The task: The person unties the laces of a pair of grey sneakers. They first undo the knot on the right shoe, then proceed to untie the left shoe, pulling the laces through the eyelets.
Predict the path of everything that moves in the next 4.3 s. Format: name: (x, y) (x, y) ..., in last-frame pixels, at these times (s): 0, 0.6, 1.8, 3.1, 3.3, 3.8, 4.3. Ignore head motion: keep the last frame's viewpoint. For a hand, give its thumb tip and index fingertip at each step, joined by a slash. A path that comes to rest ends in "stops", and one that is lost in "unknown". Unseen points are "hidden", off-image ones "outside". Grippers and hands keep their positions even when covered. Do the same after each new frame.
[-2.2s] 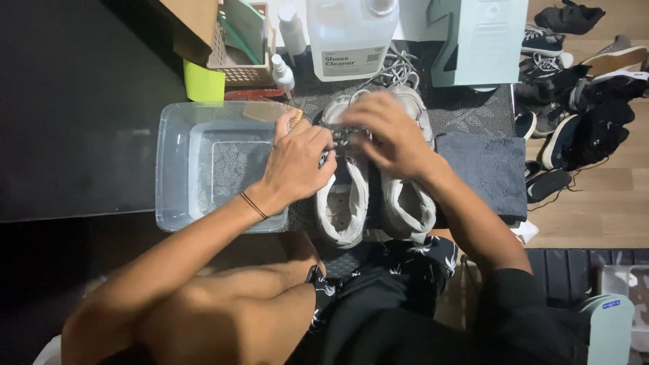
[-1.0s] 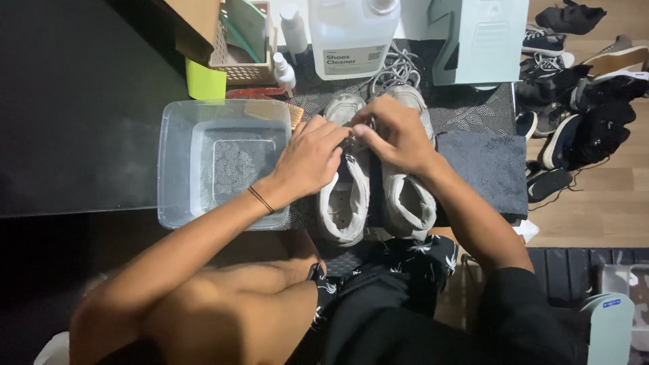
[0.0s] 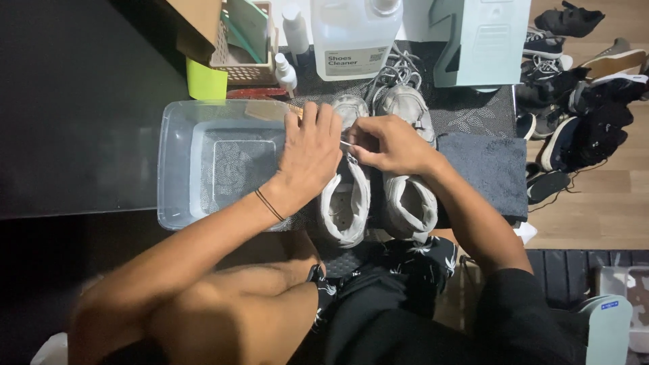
left hand: (331, 139)/(329, 127) (331, 132)/(328, 129) (345, 147)/(358, 121) (305, 127)/(311, 112) (307, 129)/(317, 116) (339, 148)/(338, 147) (334, 142)/(334, 142)

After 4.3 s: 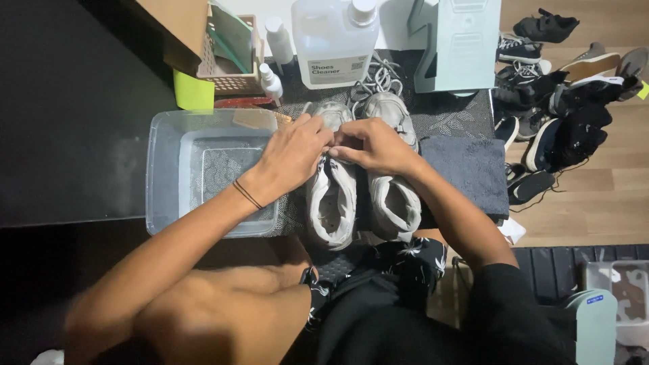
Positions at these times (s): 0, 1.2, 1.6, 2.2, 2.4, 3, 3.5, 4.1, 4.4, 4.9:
grey shoelace: (328, 150) (337, 176) (339, 173) (332, 164) (333, 155) (339, 151) (346, 133) (378, 93) (364, 113) (330, 138)
left hand: (323, 145)/(323, 145) (317, 142)/(322, 144) (327, 143)/(327, 141) (325, 166)/(325, 147) (324, 155)/(329, 129) (348, 152)/(332, 148) (336, 157)/(331, 156) (319, 150)/(322, 108) (313, 150)/(327, 131) (310, 144)/(304, 141)
right hand: (336, 150)/(340, 149) (417, 258)/(351, 250) (350, 139)/(346, 134) (341, 151)/(343, 147) (347, 137)/(346, 135) (341, 143)/(339, 136) (364, 112)/(361, 113) (420, 126)/(458, 91) (425, 89)/(478, 47) (350, 138)/(345, 132)

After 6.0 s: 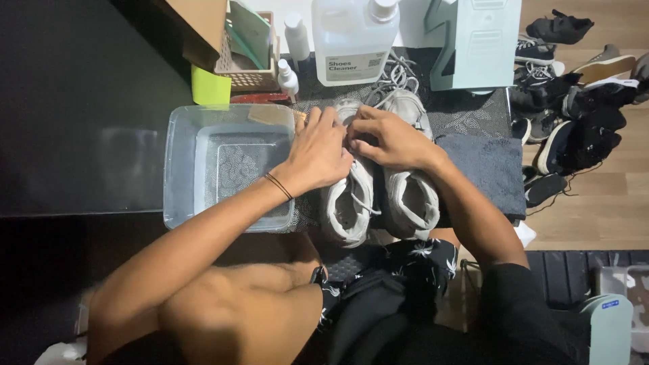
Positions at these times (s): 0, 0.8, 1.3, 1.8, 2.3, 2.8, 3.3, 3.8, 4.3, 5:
grey shoelace: (351, 162) (341, 155) (338, 150) (345, 134) (358, 124) (347, 135) (348, 140) (359, 125) (374, 116) (347, 151)
left hand: (344, 153)/(337, 145) (332, 148)/(329, 138) (336, 144)/(332, 141) (329, 139)/(328, 135) (333, 142)/(328, 138) (334, 144)/(332, 136) (335, 142)/(337, 138) (337, 142)/(336, 139) (336, 142)/(332, 143) (339, 140)/(346, 134)
right hand: (356, 146)/(354, 143) (358, 148)/(356, 140) (353, 141)/(351, 138) (361, 131)/(349, 115) (385, 98)/(379, 115) (359, 122)/(359, 125) (349, 142)/(351, 136) (387, 97)/(384, 73) (431, 83)/(410, 87) (362, 150)/(354, 146)

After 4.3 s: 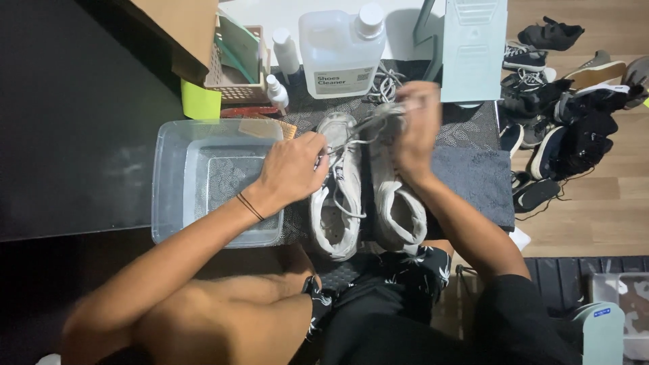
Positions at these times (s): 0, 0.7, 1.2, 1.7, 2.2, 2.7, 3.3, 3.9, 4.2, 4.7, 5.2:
grey shoelace: (360, 130) (335, 163) (335, 158) (336, 158) (325, 145) (335, 143) (339, 135) (312, 116) (344, 136) (313, 111) (337, 130)
left hand: (324, 155)/(320, 156) (328, 152)/(334, 146) (323, 136)/(333, 126) (331, 141)/(335, 139) (306, 122)/(308, 114) (326, 140)/(328, 136) (327, 132)/(335, 123) (263, 84)/(271, 53) (330, 140)/(330, 133) (275, 66)/(268, 60) (310, 129)/(318, 111)
right hand: (414, 98)/(395, 102) (349, 164)/(342, 160) (351, 168)/(345, 166) (342, 150)/(346, 139) (343, 157)/(342, 149) (342, 156)/(342, 147) (349, 150)/(345, 142) (346, 150)/(347, 146) (350, 150)/(346, 145) (346, 154)/(346, 148) (360, 136)/(357, 135)

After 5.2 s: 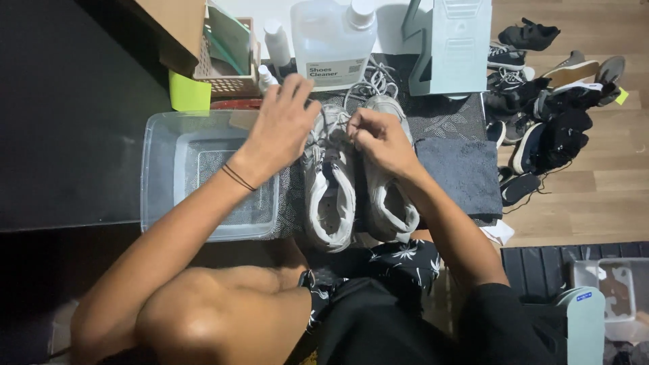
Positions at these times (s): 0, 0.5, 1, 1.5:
grey shoelace: (330, 127) (339, 129) (331, 140) (315, 122)
left hand: (303, 126)/(311, 108) (321, 140)/(333, 134) (326, 133)/(325, 129) (287, 95)/(291, 81)
right hand: (353, 132)/(349, 132) (347, 133)/(343, 132) (341, 146)/(344, 141) (344, 149)/(345, 142)

